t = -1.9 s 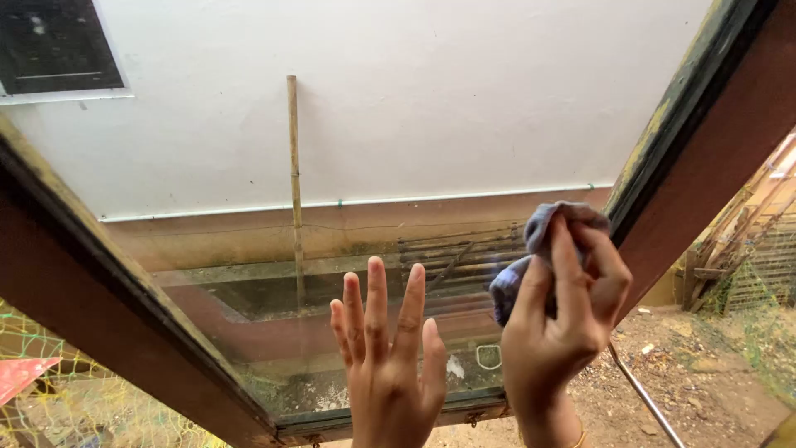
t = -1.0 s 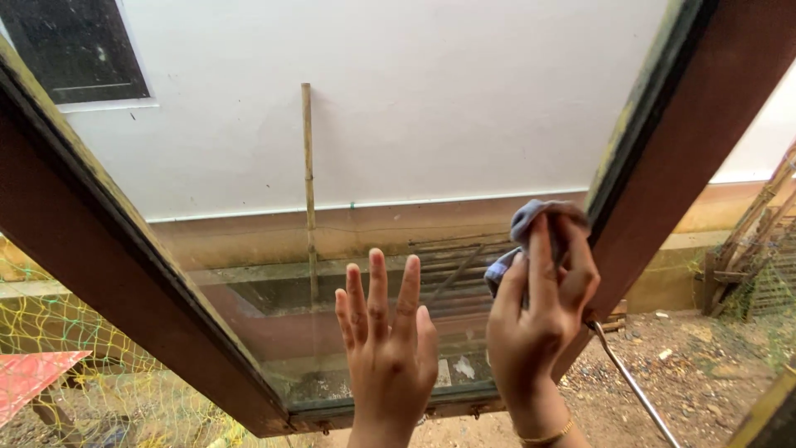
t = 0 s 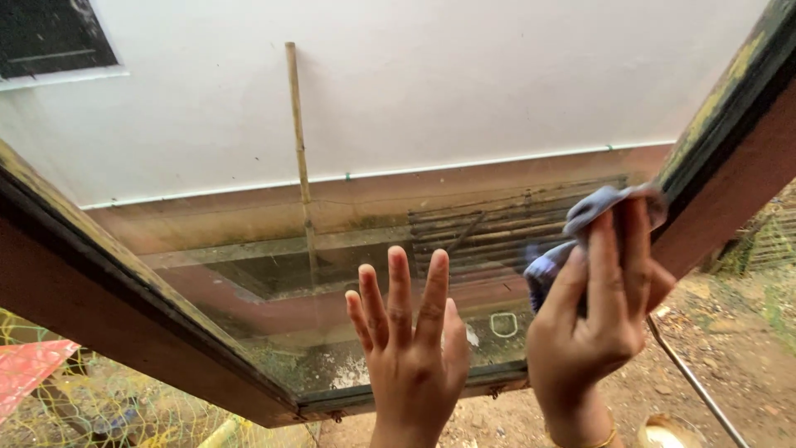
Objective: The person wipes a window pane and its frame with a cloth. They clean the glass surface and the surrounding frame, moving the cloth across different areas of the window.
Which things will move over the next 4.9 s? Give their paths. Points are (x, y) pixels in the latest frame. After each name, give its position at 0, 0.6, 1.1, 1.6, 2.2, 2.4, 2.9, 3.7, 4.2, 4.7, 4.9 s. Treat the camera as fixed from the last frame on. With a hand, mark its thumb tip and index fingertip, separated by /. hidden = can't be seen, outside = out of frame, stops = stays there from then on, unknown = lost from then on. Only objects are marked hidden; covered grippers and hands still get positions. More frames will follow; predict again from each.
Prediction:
blue-grey cloth: (587, 234) (561, 283) (495, 282) (466, 272) (525, 217) (423, 248) (387, 279) (392, 286) (464, 288) (550, 291) (558, 291)
left hand: (448, 312)/(438, 261) (451, 310)/(441, 264) (456, 314)/(437, 263) (397, 318)/(354, 266) (393, 319)/(337, 276) (358, 315)/(287, 275) (312, 322)/(232, 287) (306, 317)/(224, 285) (299, 321)/(217, 299) (430, 354)/(389, 312) (502, 373)/(484, 323)
right hand: (586, 240)/(592, 214) (559, 290)/(570, 269) (466, 315)/(479, 294) (461, 289)/(463, 269) (530, 216)/(541, 187) (413, 259)/(408, 243) (373, 290)/(369, 284) (383, 303)/(371, 289) (436, 285)/(452, 282) (559, 285)/(563, 267) (561, 283)/(571, 266)

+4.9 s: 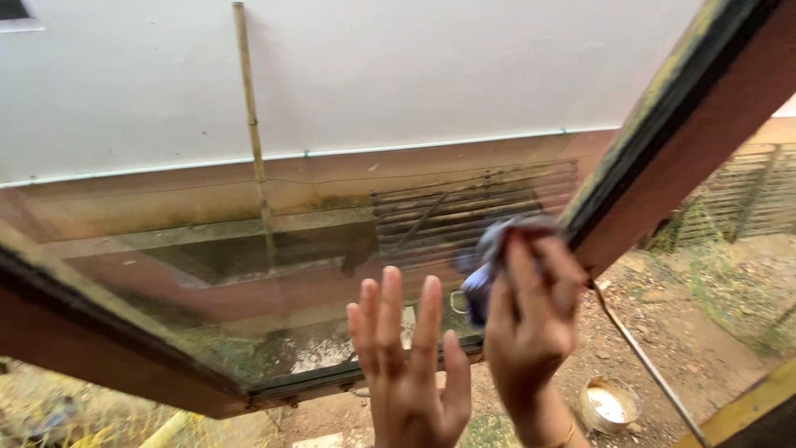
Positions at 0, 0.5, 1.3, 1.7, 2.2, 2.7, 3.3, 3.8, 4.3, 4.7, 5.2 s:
blue-grey cloth: (502, 256) (576, 267) (650, 299) (652, 327) (627, 314) (665, 373) (636, 339) (655, 375) (635, 338) (679, 407) (620, 312)
left hand: (452, 340)/(431, 290) (534, 348)/(546, 293) (634, 361)/(651, 303) (624, 361)/(640, 320) (606, 321)/(620, 297) (645, 380)/(663, 356) (617, 328)/(630, 302) (648, 351)/(647, 334) (632, 352)/(617, 322) (669, 423)/(707, 400) (597, 315)/(630, 304)
right hand: (505, 248)/(514, 231) (588, 262)/(612, 234) (618, 338)/(673, 294) (631, 396)/(650, 332) outside/(656, 395) outside/(655, 447) outside/(698, 417) outside/(676, 425) outside/(675, 424) outside outside/(681, 437)

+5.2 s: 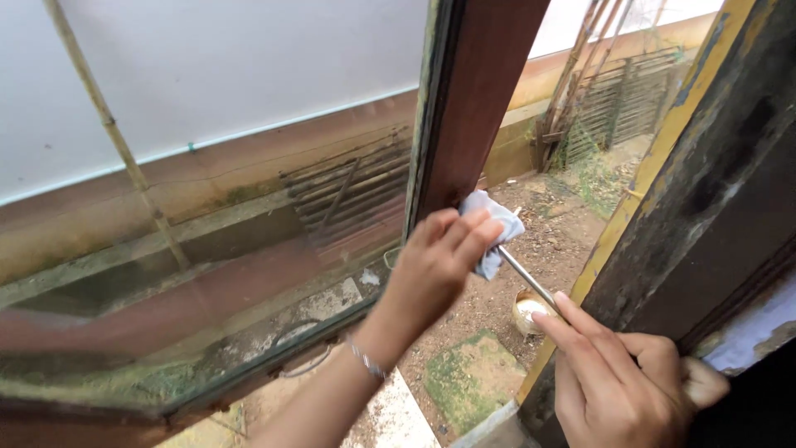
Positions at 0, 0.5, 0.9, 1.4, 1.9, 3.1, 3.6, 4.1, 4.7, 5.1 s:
blue-grey cloth: (491, 230) (524, 278) (490, 238) (481, 226) (471, 218) (471, 226) (481, 233) (488, 234) (472, 224) (471, 228)
left hand: (476, 239)/(495, 221) (535, 299)/(539, 256) (488, 262)/(502, 224) (467, 252)/(484, 217) (452, 247)/(465, 201) (465, 263)/(466, 212) (465, 260)/(479, 222) (474, 266)/(486, 221) (455, 251)/(467, 213) (471, 260)/(465, 218)
right hand: (573, 337)/(546, 316) (567, 330)/(542, 310) (568, 332)/(540, 314) (565, 331)/(537, 324) (559, 328)/(541, 325) (568, 332)/(544, 324) (540, 349)/(536, 300) (545, 314)/(526, 261) (532, 313)/(519, 276) (526, 326)/(514, 284)

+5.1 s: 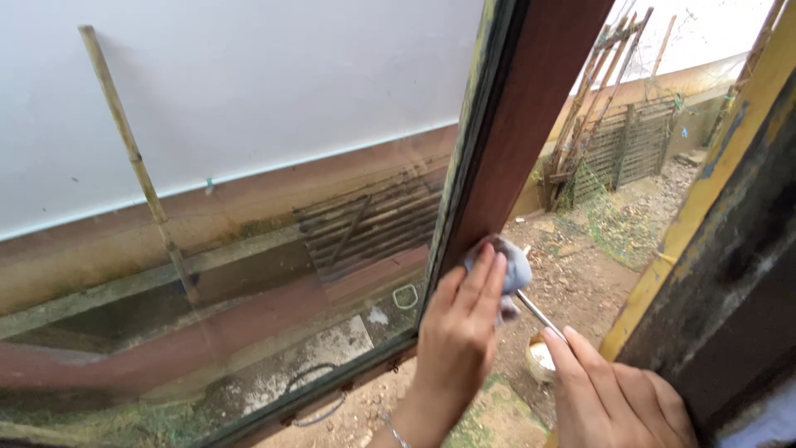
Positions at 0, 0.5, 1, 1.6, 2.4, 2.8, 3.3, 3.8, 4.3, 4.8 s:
blue-grey cloth: (502, 270) (509, 279) (503, 279) (524, 318) (528, 330) (538, 334) (540, 328) (527, 299) (502, 278) (508, 291)
left hand: (502, 303)/(498, 261) (502, 312)/(509, 270) (497, 317)/(496, 266) (506, 348)/(513, 284) (532, 353)/(543, 309) (534, 352)/(545, 312) (528, 359)/(538, 304) (510, 323)/(528, 276) (493, 298)/(514, 270) (499, 301)/(501, 268)
right hand: (563, 378)/(551, 332) (566, 358)/(554, 326) (578, 351)/(560, 322) (575, 355)/(558, 322) (564, 366)/(559, 328) (578, 354)/(568, 325) (582, 361)/(569, 331) (573, 363)/(559, 336) (568, 366)/(559, 343) (565, 367)/(556, 341)

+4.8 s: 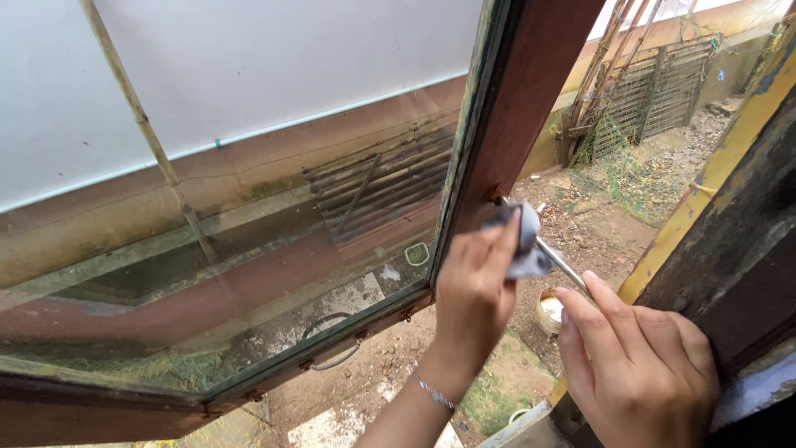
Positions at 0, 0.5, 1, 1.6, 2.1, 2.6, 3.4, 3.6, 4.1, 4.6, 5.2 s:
blue-grey cloth: (521, 240) (539, 263) (530, 250) (522, 246) (532, 256) (533, 251) (539, 255) (507, 231) (512, 246) (508, 221) (517, 232)
left hand: (512, 250)/(515, 215) (537, 273)/(533, 245) (525, 260)/(534, 233) (513, 259)/(523, 229) (528, 273)/(541, 240) (525, 260)/(539, 235) (538, 268)/(547, 242) (498, 253)/(511, 214) (504, 250)/(517, 243) (496, 228)/(511, 218) (506, 238)/(514, 232)
right hand: (580, 313)/(571, 286) (586, 308)/(576, 282) (580, 307)/(574, 280) (575, 308)/(569, 281) (575, 303)/(568, 276) (577, 297)/(568, 271) (576, 298)/(568, 274) (572, 299)/(563, 276) (579, 300)/(566, 277) (579, 301)/(569, 280) (579, 311)/(567, 286)

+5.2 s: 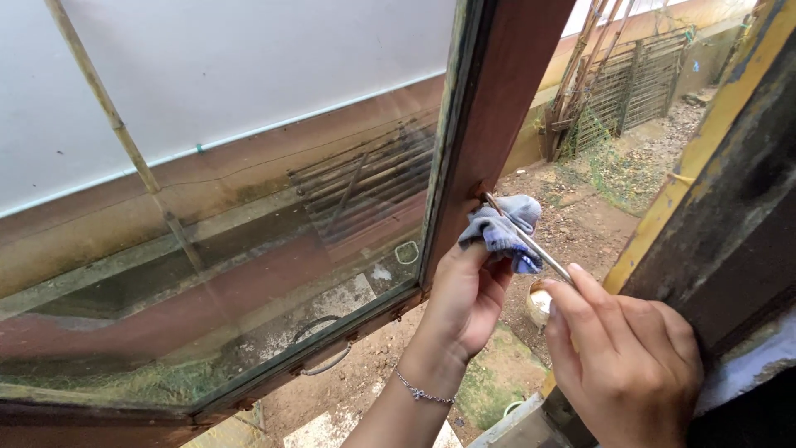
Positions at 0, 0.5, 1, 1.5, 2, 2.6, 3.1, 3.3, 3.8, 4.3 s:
blue-grey cloth: (504, 229) (534, 255) (560, 282) (613, 309) (601, 297) (511, 234) (511, 236) (519, 242) (518, 246) (506, 229)
left hand: (494, 235)/(502, 229) (535, 260)/(551, 252) (562, 287)/(569, 273) (611, 333)/(632, 301) (605, 321)/(616, 292) (496, 255)/(518, 222) (497, 257)/(519, 220) (507, 257)/(527, 232) (514, 269)/(530, 233) (499, 253)/(516, 217)
right hand: (568, 304)/(555, 280) (578, 316)/(555, 294) (609, 333)/(603, 335) (654, 349)/(643, 358) (636, 334)/(616, 333) (585, 317)/(568, 297) (585, 319)/(567, 304) (587, 319)/(571, 305) (589, 322)/(567, 310) (590, 322)/(566, 311)

